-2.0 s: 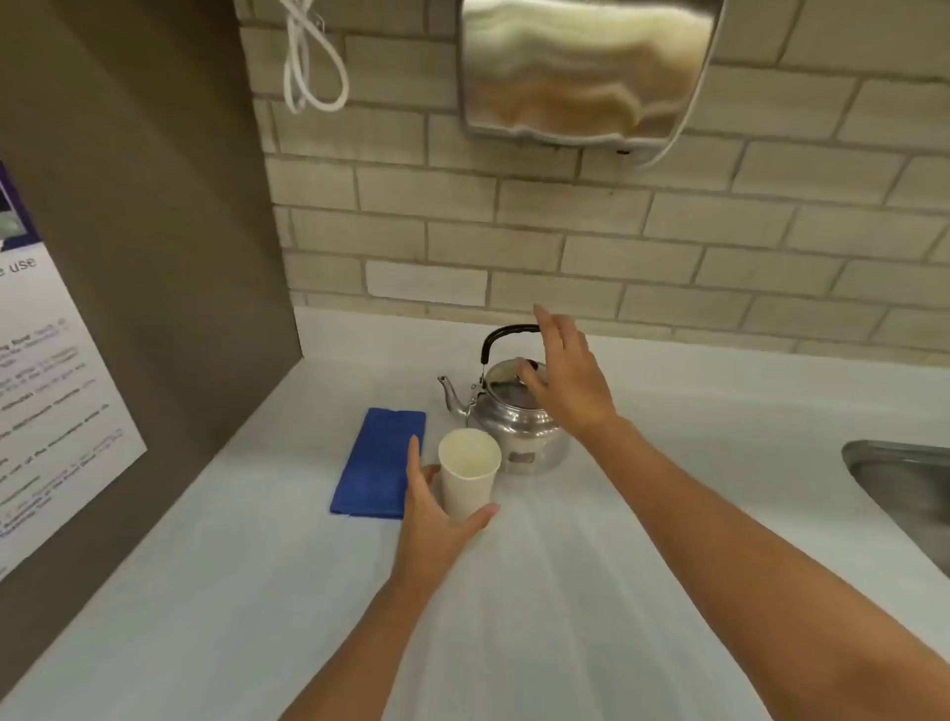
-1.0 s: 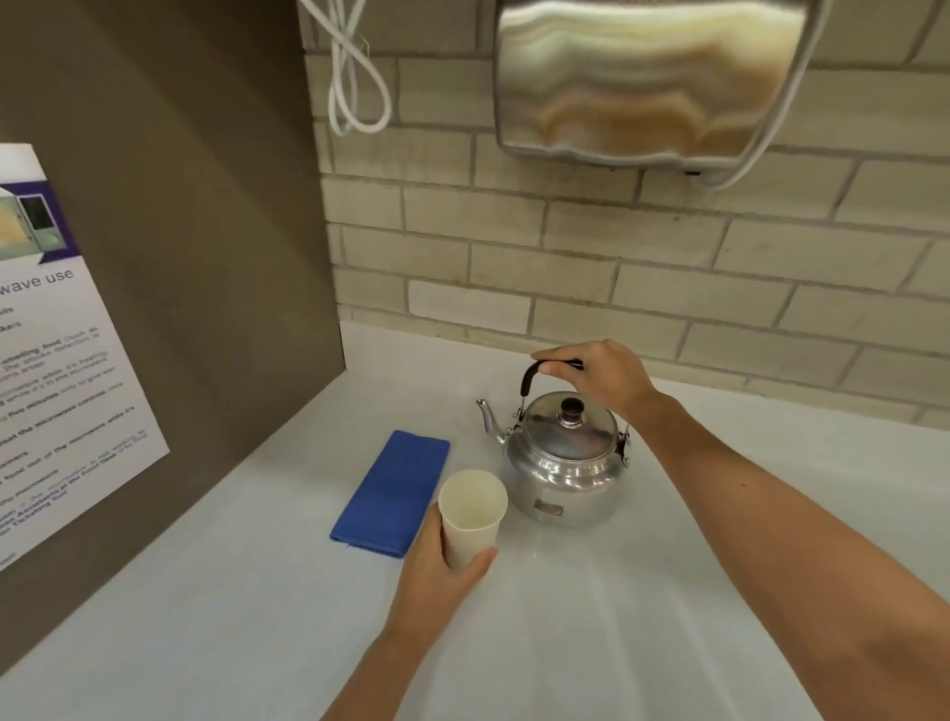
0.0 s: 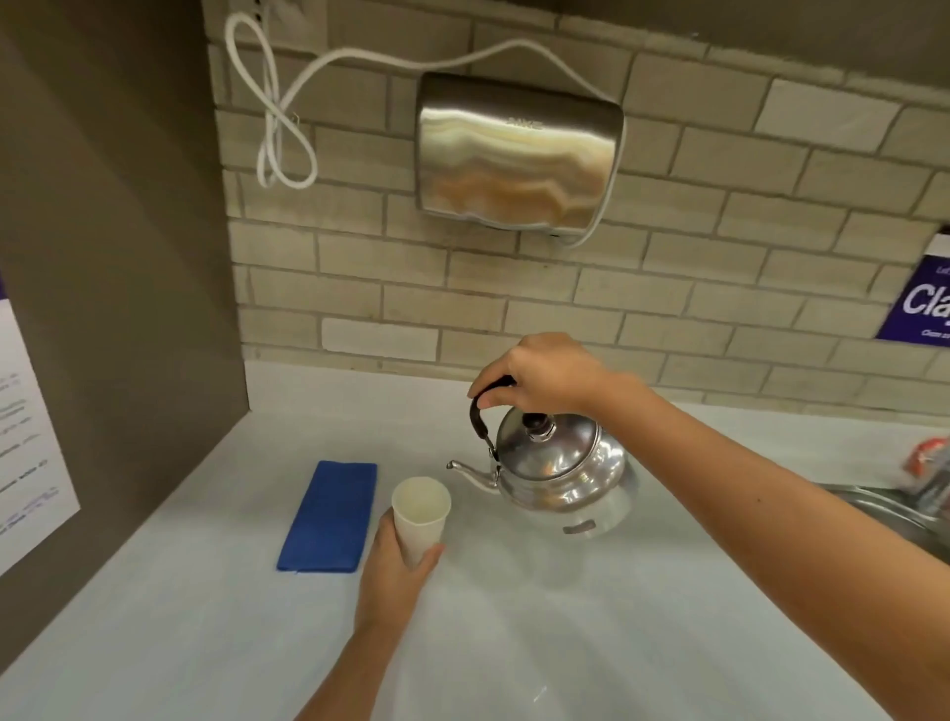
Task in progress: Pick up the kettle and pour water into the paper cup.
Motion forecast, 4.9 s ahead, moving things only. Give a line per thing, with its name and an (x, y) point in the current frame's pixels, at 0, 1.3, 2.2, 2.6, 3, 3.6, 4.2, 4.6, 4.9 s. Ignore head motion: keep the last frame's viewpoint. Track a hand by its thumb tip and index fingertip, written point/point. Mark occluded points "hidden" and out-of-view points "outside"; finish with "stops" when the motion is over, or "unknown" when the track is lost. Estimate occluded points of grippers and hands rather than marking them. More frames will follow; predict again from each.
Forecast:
right hand: (477, 399)/(467, 390) (460, 412)/(452, 403) (462, 407)/(458, 399) (456, 411)/(450, 402) (448, 410)/(443, 402) (445, 413)/(440, 406) (445, 412)/(440, 404) (447, 412)/(442, 402) (476, 403)/(466, 396)

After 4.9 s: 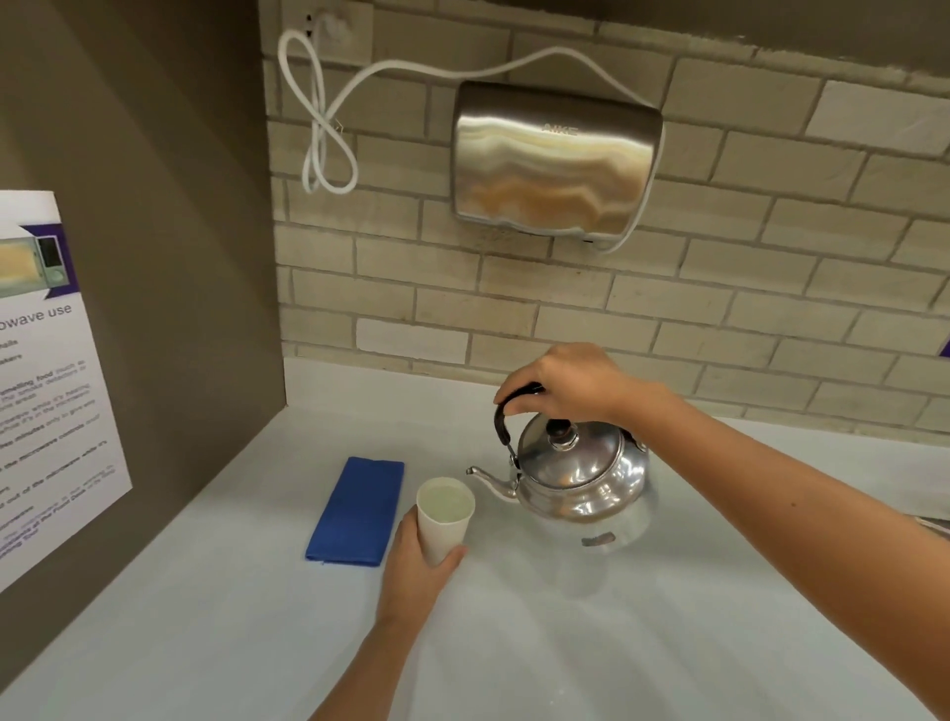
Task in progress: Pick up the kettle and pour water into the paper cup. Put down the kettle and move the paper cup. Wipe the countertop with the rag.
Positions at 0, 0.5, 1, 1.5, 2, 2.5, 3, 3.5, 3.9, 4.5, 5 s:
silver metal kettle: (579, 477) (536, 451) (493, 462) stops
folded blue rag: (356, 511) (356, 511) (356, 511) (356, 511) (356, 511) (366, 509) (316, 580) outside (555, 616) (542, 650) (530, 654)
left hand: (469, 548)/(429, 504) (468, 549)/(436, 504) (466, 548)/(433, 501) (459, 556)/(434, 508) (378, 514)/(384, 484) (386, 490)/(392, 466) (341, 556)/(350, 519) (485, 687)/(460, 627) (576, 584)/(552, 543) (562, 609)/(543, 564) (556, 617)/(542, 572)
right hand: (502, 406)/(492, 399) (522, 357)/(513, 351) (475, 382)/(470, 380) (476, 387)/(469, 367) (508, 554)/(507, 525) (534, 606)/(542, 570) (534, 615)/(543, 576) (580, 625)/(560, 593) (616, 598)/(598, 574) (619, 593)/(606, 569) (603, 597)/(600, 566)

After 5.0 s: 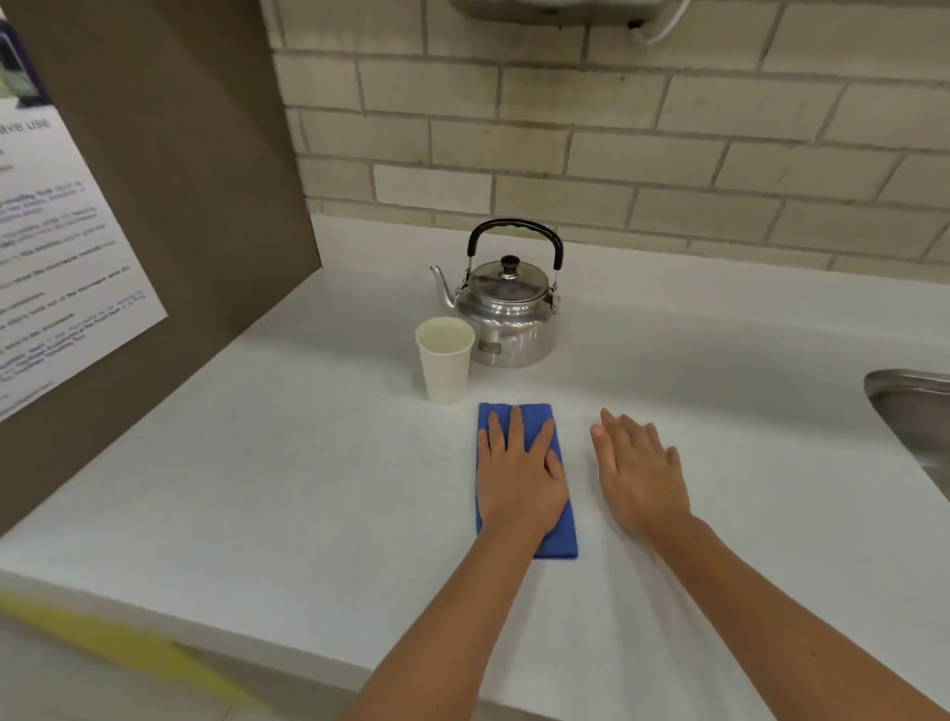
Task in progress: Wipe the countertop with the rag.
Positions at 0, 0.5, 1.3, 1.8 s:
folded blue rag: (524, 479) (346, 439) (339, 372) (367, 385)
left hand: (550, 448)/(543, 411) (371, 413)/(365, 380) (359, 352)/(355, 326) (393, 365)/(401, 339)
right hand: (599, 433)/(607, 410) (535, 448)/(529, 424) (530, 400)/(534, 388) (526, 390)/(533, 379)

